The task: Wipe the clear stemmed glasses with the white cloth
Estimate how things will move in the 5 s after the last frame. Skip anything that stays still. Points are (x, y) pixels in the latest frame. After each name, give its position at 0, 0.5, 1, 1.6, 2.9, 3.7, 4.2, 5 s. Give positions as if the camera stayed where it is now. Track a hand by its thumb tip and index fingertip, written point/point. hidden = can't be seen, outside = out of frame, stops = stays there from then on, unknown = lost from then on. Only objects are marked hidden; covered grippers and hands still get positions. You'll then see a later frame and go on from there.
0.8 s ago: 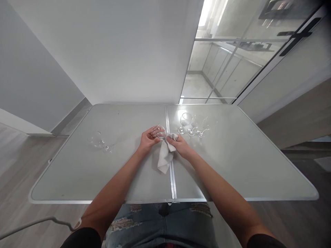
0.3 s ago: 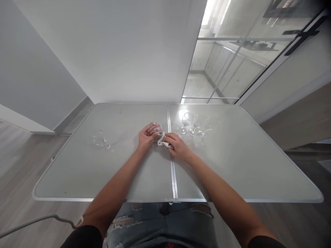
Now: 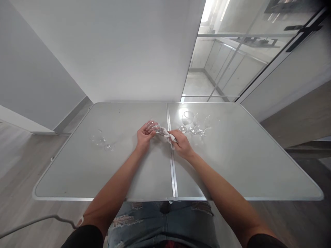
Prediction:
clear stemmed glass: (156, 129) (155, 128) (154, 133) (154, 136) (148, 133) stops
white cloth: (167, 136) (170, 136) (169, 137) (170, 137) (165, 141) stops
left hand: (155, 132)/(152, 122) (154, 131)/(149, 120) (162, 133)/(160, 131) (165, 136)/(163, 133) (160, 132)/(159, 130) stops
right hand: (170, 138)/(167, 136) (174, 130)/(173, 128) (171, 134)/(170, 130) (172, 134)/(173, 132) (165, 141)/(163, 129) stops

